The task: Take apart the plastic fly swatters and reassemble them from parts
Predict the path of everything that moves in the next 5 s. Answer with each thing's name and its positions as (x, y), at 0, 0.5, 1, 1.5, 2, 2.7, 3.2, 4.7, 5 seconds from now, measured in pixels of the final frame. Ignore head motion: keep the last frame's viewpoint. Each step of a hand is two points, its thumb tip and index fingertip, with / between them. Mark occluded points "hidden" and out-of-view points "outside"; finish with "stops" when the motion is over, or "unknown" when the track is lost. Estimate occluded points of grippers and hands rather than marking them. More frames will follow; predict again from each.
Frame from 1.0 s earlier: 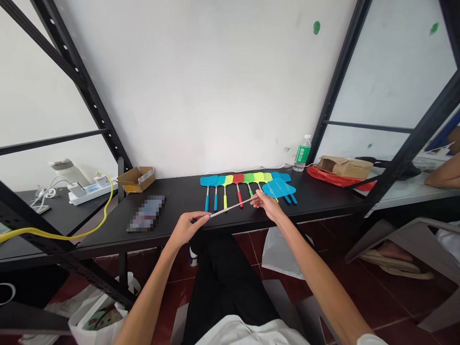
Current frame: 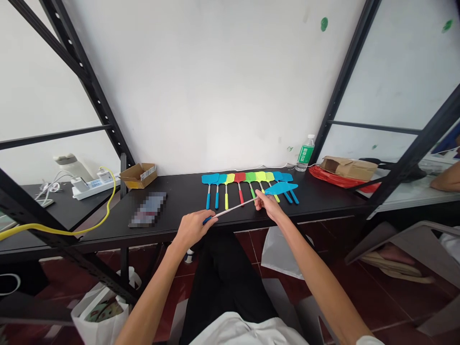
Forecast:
blue telescopic fly swatter: (244, 203) (243, 201) (243, 201) (239, 190) (239, 202) (242, 201) (242, 202) (245, 203) (246, 202)
left hand: (216, 218)/(215, 218) (210, 213)/(210, 216) (206, 214)/(206, 212) (203, 213)/(202, 210) (203, 216)/(205, 213) (203, 212)/(203, 213) (200, 210)/(201, 214) (208, 214)/(206, 214) (205, 212)/(205, 211)

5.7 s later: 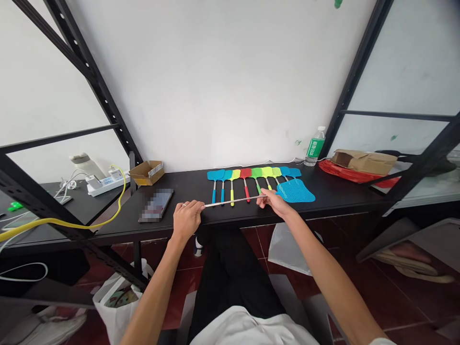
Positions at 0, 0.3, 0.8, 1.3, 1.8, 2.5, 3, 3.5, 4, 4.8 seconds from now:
left hand: (203, 207)/(205, 208) (203, 205)/(204, 208) (210, 207)/(209, 207) (210, 206)/(209, 205) (204, 205)/(205, 205) (200, 206)/(201, 207) (204, 208)/(205, 207) (200, 206)/(204, 204) (199, 205)/(202, 203) (193, 197)/(194, 195)
right hand: (261, 189)/(258, 204) (261, 189)/(258, 202) (267, 183)/(263, 199) (264, 187)/(263, 201) (262, 188)/(260, 202) (264, 187)/(262, 200) (268, 182)/(265, 199) (264, 187)/(263, 199) stops

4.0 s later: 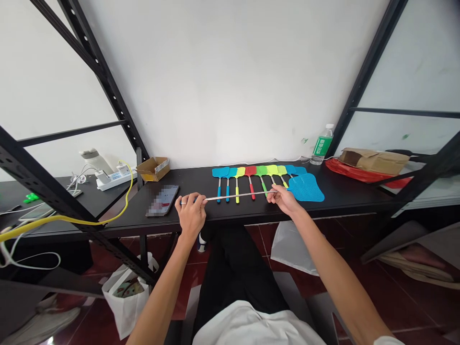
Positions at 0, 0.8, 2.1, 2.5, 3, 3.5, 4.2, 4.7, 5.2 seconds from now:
blue telescopic fly swatter: (251, 195) (249, 192) (246, 196) (244, 196) (242, 195) (244, 195) (248, 195) (243, 199) (239, 200)
left hand: (205, 201)/(208, 199) (199, 192)/(200, 191) (207, 198)/(204, 211) (202, 194)/(194, 209) (198, 194)/(191, 210) (199, 193)/(192, 208) (209, 198)/(209, 208) (213, 202)/(213, 213) (213, 201)/(212, 216)

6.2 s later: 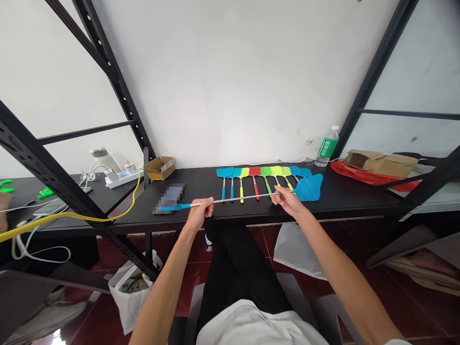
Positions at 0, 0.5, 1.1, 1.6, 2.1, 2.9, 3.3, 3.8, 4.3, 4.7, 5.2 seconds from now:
blue telescopic fly swatter: (242, 198) (240, 196) (240, 195) (245, 194) (249, 195) (247, 195) (252, 193) (262, 193) (265, 193) stops
left hand: (213, 198)/(211, 213) (207, 196)/(201, 210) (203, 196)/(195, 207) (208, 196)/(203, 209) (212, 196)/(206, 210) (206, 196)/(197, 209) (198, 197)/(190, 211) stops
right hand: (274, 185)/(280, 201) (275, 185)/(282, 200) (278, 183)/(285, 196) (283, 179)/(287, 195) (279, 181)/(286, 197) (282, 180)/(287, 195) (290, 178)/(295, 194) (303, 177)/(310, 193) (310, 178)/(318, 193) (315, 179)/(324, 193) (315, 176)/(320, 189)

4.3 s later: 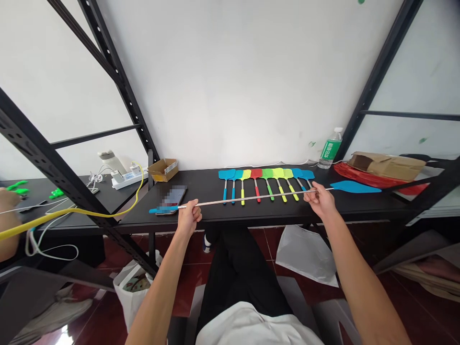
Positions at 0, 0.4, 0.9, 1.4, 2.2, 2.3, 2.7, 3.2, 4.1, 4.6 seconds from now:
blue telescopic fly swatter: (265, 196) (268, 197) (266, 195) (243, 193) (251, 193) (253, 193) (251, 192) (260, 188) (247, 196) (245, 196)
left hand: (199, 199)/(191, 213) (199, 199)/(191, 213) (196, 198)/(190, 212) (190, 198)/(190, 207) (185, 196)/(188, 205) (185, 196)/(187, 206) (177, 195)/(182, 205) (175, 195)/(178, 204) (175, 195)/(177, 209) (179, 193)/(180, 208)
right hand: (312, 181)/(319, 197) (316, 182)/(325, 197) (316, 179)/(322, 193) (319, 178)/(313, 179) (327, 172)/(321, 172) (327, 172)/(323, 171) (344, 170)/(348, 165) (369, 172)/(365, 172) (354, 180)/(354, 178) (344, 178)/(344, 176)

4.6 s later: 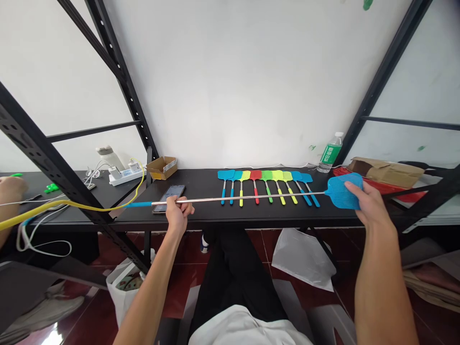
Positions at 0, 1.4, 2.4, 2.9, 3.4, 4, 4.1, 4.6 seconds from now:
blue telescopic fly swatter: (243, 197) (226, 196) (225, 196) (221, 198) (225, 198) (247, 197) (248, 197) (254, 208)
left hand: (177, 192)/(177, 207) (179, 193)/(182, 210) (181, 194)/(184, 211) (189, 193)/(196, 213) (194, 193)/(199, 211) (181, 192)/(186, 194) (180, 194)/(181, 187) (198, 223)/(201, 217)
right hand: (343, 183)/(343, 181) (316, 179)/(315, 176) (313, 178)/(314, 177) (295, 180)/(295, 179) (290, 186)/(287, 183) (318, 195)/(313, 188) (322, 196)/(317, 190) (321, 190)/(318, 188)

